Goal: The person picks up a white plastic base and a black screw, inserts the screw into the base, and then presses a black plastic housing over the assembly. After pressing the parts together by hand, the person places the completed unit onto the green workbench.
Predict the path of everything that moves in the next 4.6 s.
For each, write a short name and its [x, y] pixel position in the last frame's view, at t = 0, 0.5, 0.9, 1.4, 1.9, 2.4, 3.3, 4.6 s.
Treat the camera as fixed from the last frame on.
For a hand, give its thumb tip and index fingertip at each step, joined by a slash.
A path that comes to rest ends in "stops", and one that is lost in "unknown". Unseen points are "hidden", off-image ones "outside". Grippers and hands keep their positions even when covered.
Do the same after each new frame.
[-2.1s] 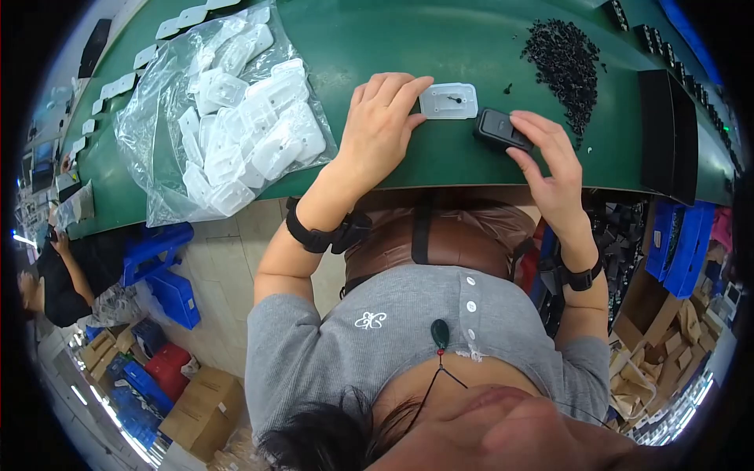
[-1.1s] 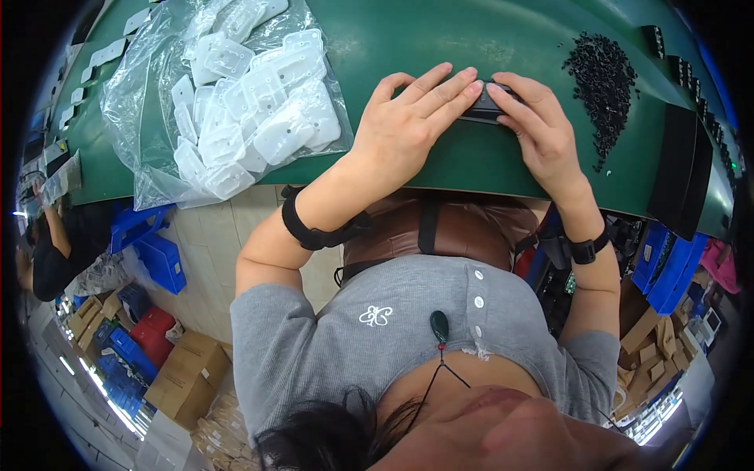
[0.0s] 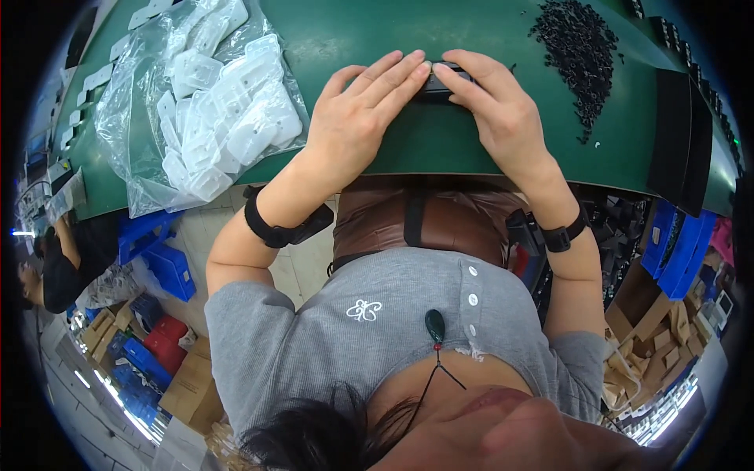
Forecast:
white plastic base: [429, 80] [460, 21] outside outside outside hidden hidden hidden
black plastic housing: [441, 85] [439, 4] outside outside outside hidden hidden hidden
white plastic base: hidden hidden hidden hidden [223, 47] [205, 50] [479, 98] [481, 105]
left hand: [392, 102]/[423, 66] [452, 58]/[433, 42] [165, 36]/[142, 6] unknown
right hand: [467, 93]/[443, 70] [470, 26]/outside outside outside outside [570, 26]/[579, 13] [493, 108]/[503, 93] [477, 114]/[486, 118]

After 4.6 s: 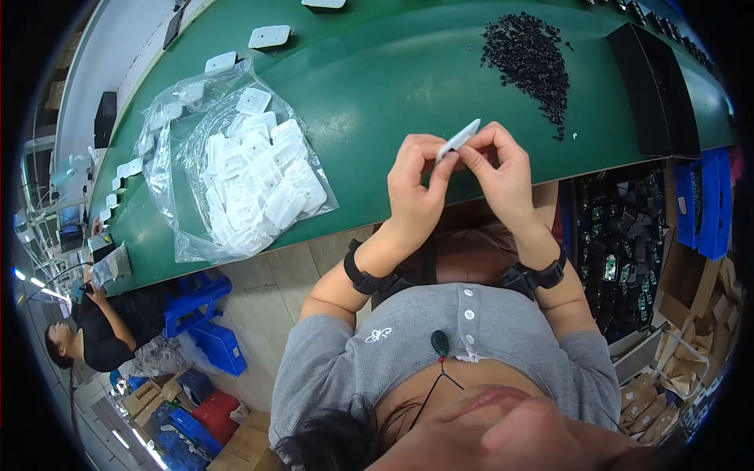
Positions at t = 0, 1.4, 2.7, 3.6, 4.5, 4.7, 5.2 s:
white plastic base: [458, 139] [381, 134] [453, 157] hidden [463, 103] [485, 33] hidden
black screw: hidden [380, 131] [457, 156] hidden hidden hidden hidden
black plastic housing: hidden hidden [509, 148] [451, 160] [447, 87] [470, 12] hidden
left hand: [451, 156]/[449, 152] [401, 144]/[367, 109] [436, 173]/[442, 142] [416, 175]/[442, 147] [405, 137]/[391, 118] [255, 139]/[238, 127] [231, 171]/[217, 172]
right hand: [458, 148]/[467, 149] [588, 198]/[598, 178] [511, 159]/[508, 129] [467, 173]/[454, 149] [461, 105]/[468, 67] [482, 36]/outside outside

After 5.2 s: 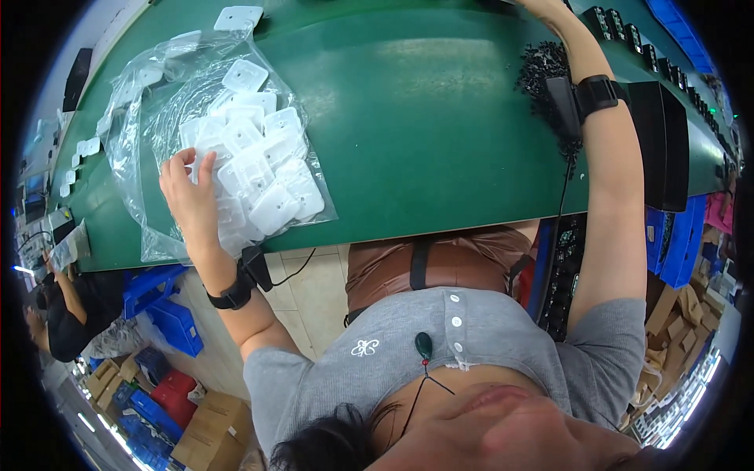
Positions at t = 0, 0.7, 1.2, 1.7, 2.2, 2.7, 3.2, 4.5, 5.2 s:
white plastic base: [196, 165] [406, 145] [487, 175] [481, 215] [482, 186] [481, 179] [478, 183] [455, 167] hidden
black screw: hidden hidden [489, 157] [481, 187] [477, 180] [471, 180] [465, 179] [461, 160] hidden
black plastic housing: hidden hidden hidden hidden hidden hidden hidden [514, 178] [451, 165]
left hand: [208, 153]/[191, 152] [390, 147]/[396, 137] [482, 173]/[488, 166] [470, 186]/[475, 181] [461, 185]/[462, 164] [460, 183]/[456, 176] [459, 182]/[458, 180] [427, 167]/[447, 137] [409, 175]/[439, 148]
right hand: outside [522, 81]/[526, 78] [493, 164]/[492, 164] [488, 187]/[492, 179] [489, 185]/[499, 185] [466, 185]/[481, 182] [471, 187]/[487, 160] [518, 180]/[527, 158] [464, 176]/[453, 156]

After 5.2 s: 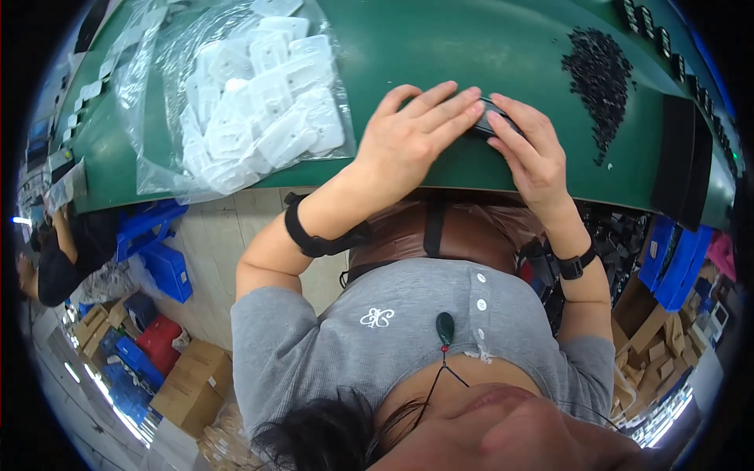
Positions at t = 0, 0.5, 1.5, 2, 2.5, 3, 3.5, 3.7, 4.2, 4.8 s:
black plastic housing: [492, 119] [502, 124] outside outside outside hidden hidden hidden hidden hidden
white plastic base: hidden hidden [270, 8] [287, 1] [492, 97] [512, 114] [513, 119] [514, 120] [506, 127] [506, 114]
black screw: hidden hidden hidden hidden [559, 66] [516, 117] [507, 121] [509, 124] [504, 117] [498, 108]
left hand: [441, 125]/[477, 102] [469, 137]/[489, 98] [268, 8]/outside [281, 3]/outside [477, 99]/[495, 86] [503, 118]/[512, 111] [497, 127]/[501, 115] [506, 133]/[505, 130] [493, 132]/[490, 134] [478, 91]/[480, 80]
right hand: [497, 138]/[491, 113] [507, 130]/[504, 103] outside [577, 63]/[582, 55] [565, 70]/[567, 74] [521, 122]/[522, 122] [518, 128]/[529, 134] [515, 127]/[520, 136] [503, 139]/[529, 116] [517, 120]/[528, 108]

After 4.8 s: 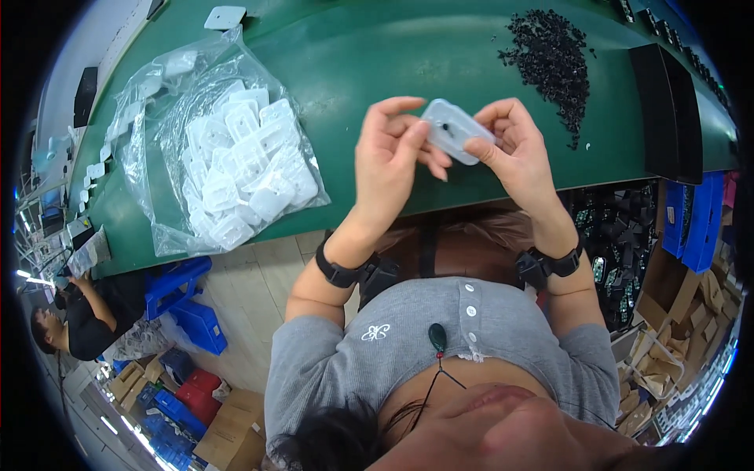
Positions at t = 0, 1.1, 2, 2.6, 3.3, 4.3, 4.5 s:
white plastic base: [456, 131] [447, 138] hidden hidden hidden outside outside
black plastic housing: hidden [499, 136] [429, 141] [409, 131] [418, 102] outside outside
left hand: [420, 118]/[423, 106] [423, 150]/[439, 120] [399, 160]/[424, 129] [403, 165]/[403, 131] [405, 116]/[397, 93] [267, 115]/[248, 91] [278, 119]/[248, 94]
right hand: [467, 133]/[478, 117] [514, 156]/[515, 126] [454, 161]/[438, 132] [419, 160]/[417, 143] [438, 111]/[429, 78] outside outside

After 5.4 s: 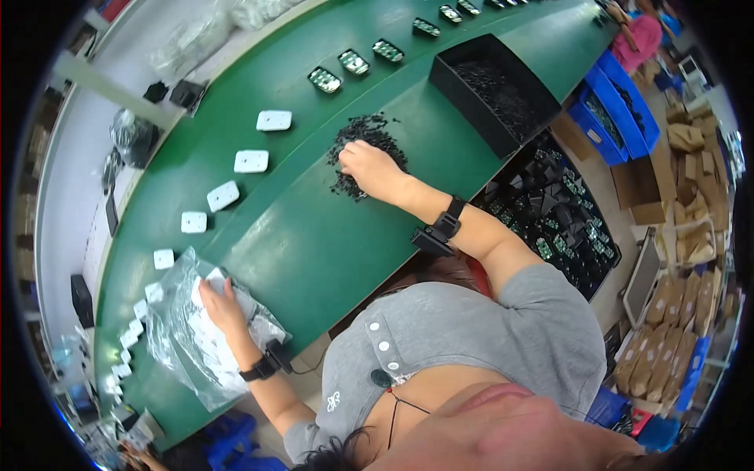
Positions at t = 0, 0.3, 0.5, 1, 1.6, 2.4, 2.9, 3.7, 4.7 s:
white plastic base: [213, 284] [196, 291] [200, 288] [281, 264] [330, 224] [331, 238] [346, 261] [325, 248] [304, 247]
black screw: hidden hidden hidden [343, 162] [332, 226] [336, 211] [322, 228] hidden [306, 243]
left hand: [227, 279]/[206, 278] [199, 291]/[193, 289] [204, 292]/[199, 291] [267, 267]/[267, 261] [328, 233]/[325, 222] [331, 252]/[313, 236] [340, 264]/[342, 261] [322, 259]/[324, 258] [317, 260]/[291, 241]
right hand: [345, 171]/[348, 166] [347, 171]/[342, 166] [337, 167]/[339, 163] [353, 161]/[349, 161] [335, 218]/[325, 201] [343, 211]/[344, 207] [328, 227]/[329, 221] [329, 247]/[336, 238] [340, 207]/[325, 185]

